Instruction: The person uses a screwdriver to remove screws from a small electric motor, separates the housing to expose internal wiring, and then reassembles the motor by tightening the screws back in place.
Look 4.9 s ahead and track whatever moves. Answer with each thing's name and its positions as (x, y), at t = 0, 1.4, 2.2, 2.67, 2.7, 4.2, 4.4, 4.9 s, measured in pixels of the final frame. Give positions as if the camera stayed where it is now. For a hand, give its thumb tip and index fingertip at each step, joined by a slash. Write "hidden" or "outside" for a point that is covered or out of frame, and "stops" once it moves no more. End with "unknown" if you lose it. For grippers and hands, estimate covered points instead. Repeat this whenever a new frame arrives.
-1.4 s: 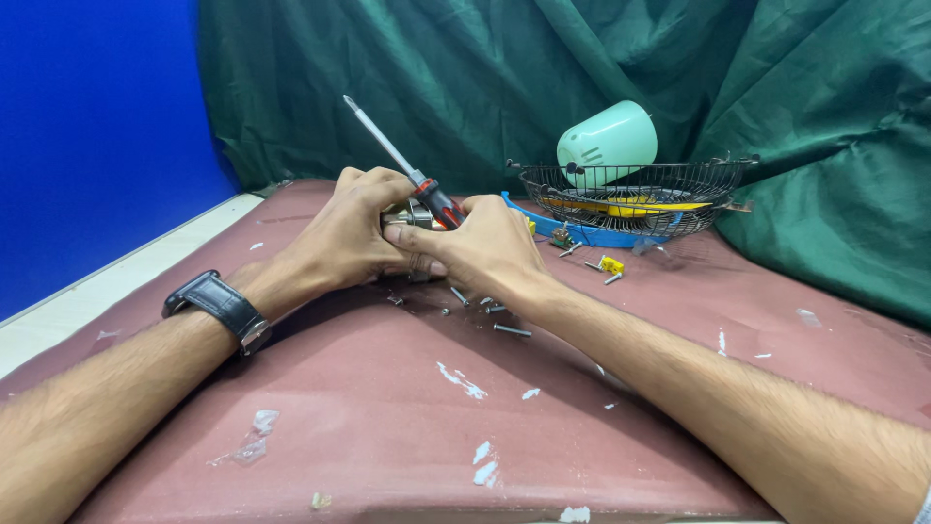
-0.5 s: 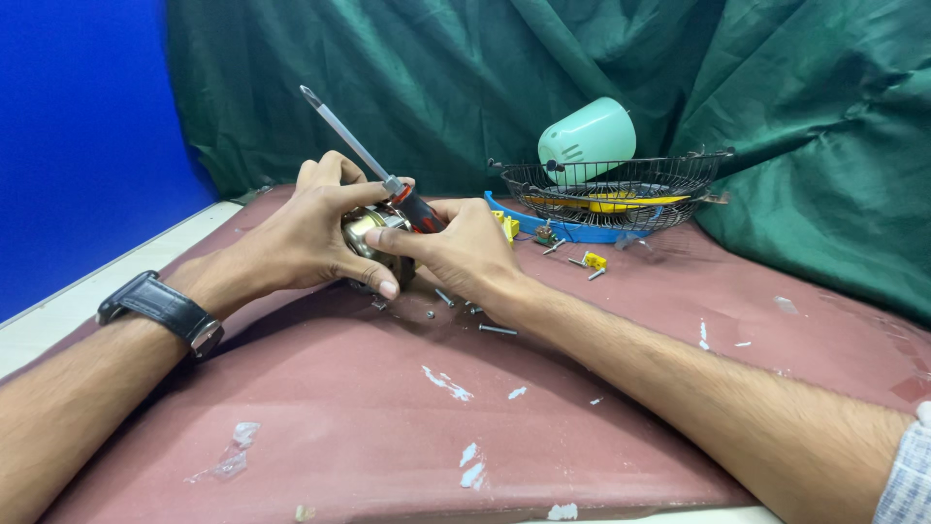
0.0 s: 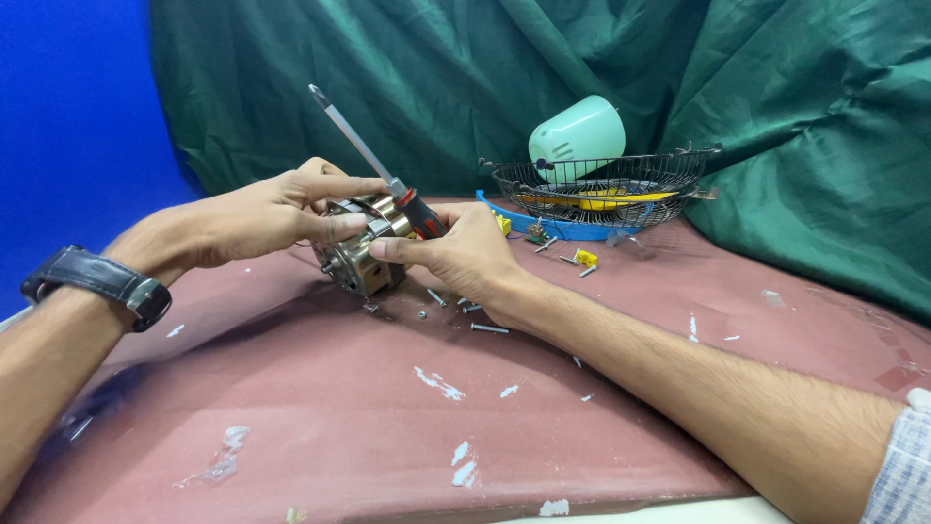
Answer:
brass-colored electric motor: (364, 247) (384, 250) stops
screwdriver with red and black handle: (397, 188) (400, 185) (497, 221) (508, 223) (509, 223) (494, 235) stops
left hand: (371, 226)/(396, 191) (366, 231)/(370, 226) (376, 234)/(374, 233) (371, 233)/(369, 233) (371, 233)/(369, 232) (370, 235)/(370, 229) stops
right hand: (377, 254)/(385, 242) (387, 222)/(413, 246) (525, 244)/(529, 233) (538, 245)/(537, 236) (541, 245)/(538, 236) (525, 256)/(526, 244) (528, 264)/(531, 236) (517, 256)/(526, 261)

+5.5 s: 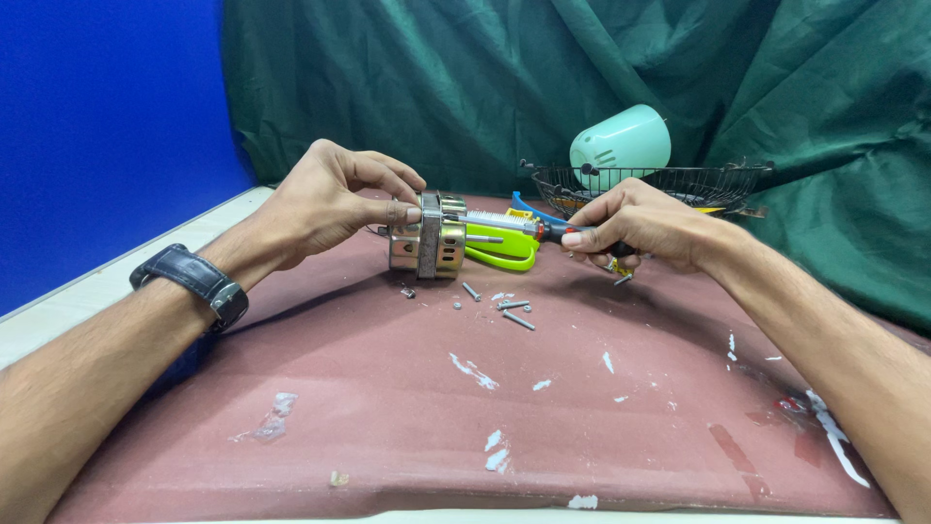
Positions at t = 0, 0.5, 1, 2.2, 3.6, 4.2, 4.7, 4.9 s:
right hand: (566, 243)/(565, 254) (567, 244)/(571, 224) (566, 216)/(567, 230) (563, 244)/(564, 218) (556, 211)/(553, 213) (557, 226)/(551, 230) (558, 228)/(551, 226) (561, 249)/(569, 218)

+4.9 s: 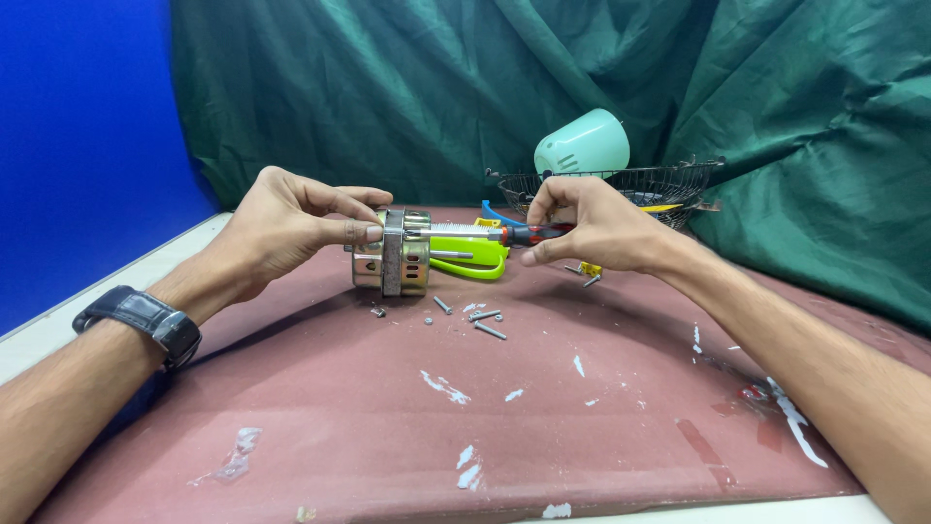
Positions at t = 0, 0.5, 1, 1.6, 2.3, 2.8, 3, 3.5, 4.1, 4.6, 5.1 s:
screwdriver with red and black handle: (502, 234) (500, 234) (499, 236) (500, 237) (492, 236) (491, 234) (492, 234) (488, 240) (482, 246) (494, 251) (537, 287)
left hand: (371, 237)/(378, 219) (370, 234)/(378, 220) (370, 232)/(378, 217) (369, 232)/(379, 215) (366, 227)/(377, 214) (364, 226)/(377, 214) (367, 224)/(376, 217) (367, 226)/(375, 217) (362, 229)/(371, 222) (359, 230)/(367, 230) (390, 287)/(375, 190)
right hand: (526, 260)/(532, 229) (523, 257)/(527, 234) (524, 244)/(524, 244) (518, 235)/(544, 264) (504, 246)/(516, 266) (503, 243)/(523, 259) (502, 244)/(517, 262) (496, 239)/(517, 270) (496, 244)/(502, 248) (509, 253)/(530, 276) (550, 299)/(562, 297)

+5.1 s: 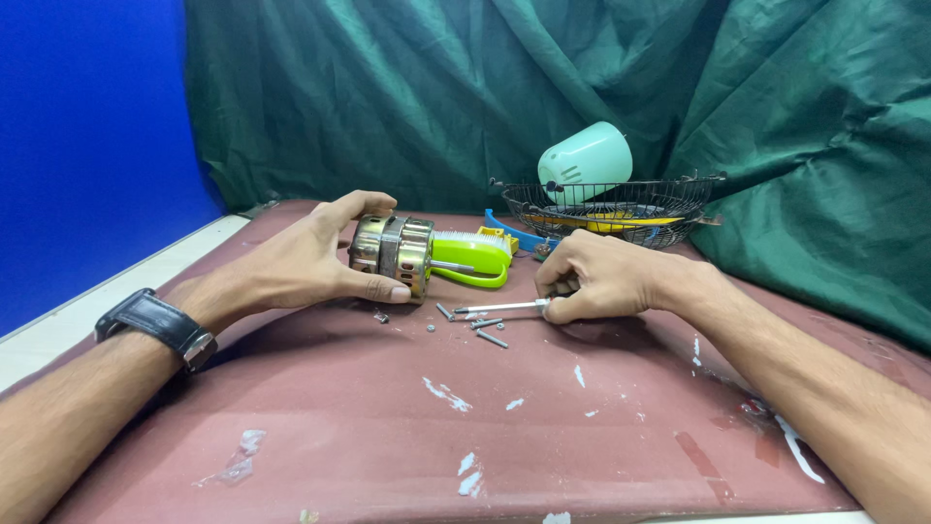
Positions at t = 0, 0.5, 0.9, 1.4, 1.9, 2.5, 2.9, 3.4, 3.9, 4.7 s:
brass-colored electric motor: (391, 256) (394, 255) (371, 207) (408, 219) (415, 225) (413, 218) (330, 162) (353, 204) (378, 245) (371, 257)
screwdriver with red and black handle: (543, 304) (524, 289) (610, 287) stops
silver screw: (445, 311) (445, 311) (445, 311) (445, 311) (445, 311) (445, 311) (445, 311) (451, 298) (504, 249) (473, 237)
left hand: (399, 301)/(387, 206) (416, 291)/(400, 204) (402, 224)/(364, 170) (408, 161)/(427, 205) (451, 251)/(437, 227) (427, 257)/(412, 190) (326, 132)/(338, 165) (371, 205)/(347, 193) (395, 254)/(378, 225) (387, 260)/(377, 243)
right hand: (556, 315)/(568, 313) (518, 291)/(522, 279) (477, 283)/(479, 208) (420, 280)/(460, 182) (429, 274)/(438, 204) (441, 265)/(429, 230) (472, 270)/(470, 258) (462, 297)/(458, 288) (480, 259)/(476, 244) (442, 239)/(433, 231)

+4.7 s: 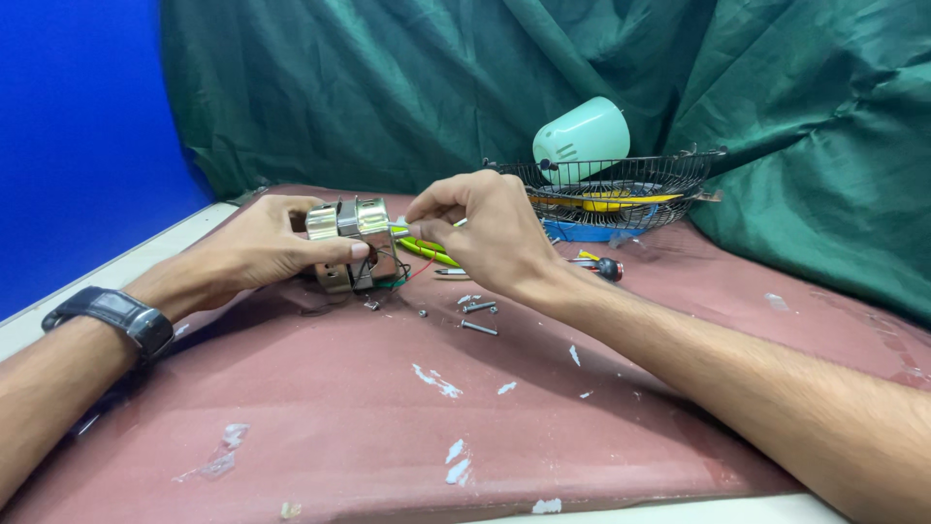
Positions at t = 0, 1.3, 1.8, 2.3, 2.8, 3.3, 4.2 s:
left hand: (367, 248)/(359, 230) (374, 258)/(361, 221) (381, 250)/(360, 220) (382, 264)/(378, 203) (380, 252)/(377, 201) (380, 260)/(377, 205) (392, 265)/(382, 205)
right hand: (423, 225)/(414, 217) (398, 226)/(394, 213) (390, 225)/(379, 215) (394, 229)/(391, 227) (389, 223)/(381, 219) (396, 229)/(386, 220) (404, 222)/(416, 192)

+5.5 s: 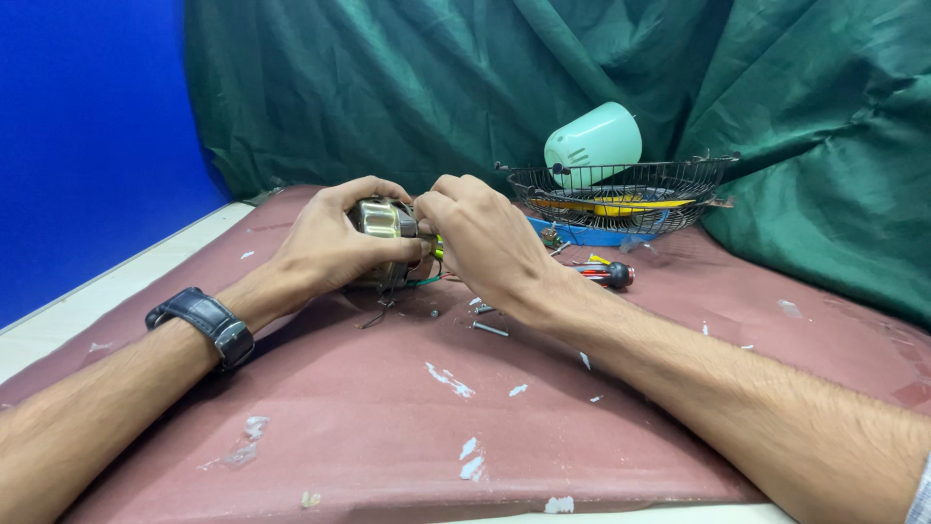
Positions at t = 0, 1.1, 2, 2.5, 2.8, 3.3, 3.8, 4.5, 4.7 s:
brass-colored electric motor: (387, 243) (392, 238) (387, 222) (384, 229) (382, 230) (377, 228) (372, 223) (378, 232) (382, 230)
left hand: (420, 251)/(409, 211) (426, 265)/(397, 207) (395, 224)/(398, 179) (407, 222)/(395, 184) (409, 219)/(402, 187) (404, 213)/(402, 185) (408, 221)/(389, 183) (411, 244)/(388, 192) (413, 248)/(392, 194)
right hand: (440, 235)/(428, 220) (437, 230)/(440, 212) (398, 244)/(407, 169) (388, 250)/(395, 171) (385, 251)/(395, 167) (379, 258)/(363, 185) (379, 257)/(385, 149) (416, 221)/(416, 214) (416, 226)/(419, 220)

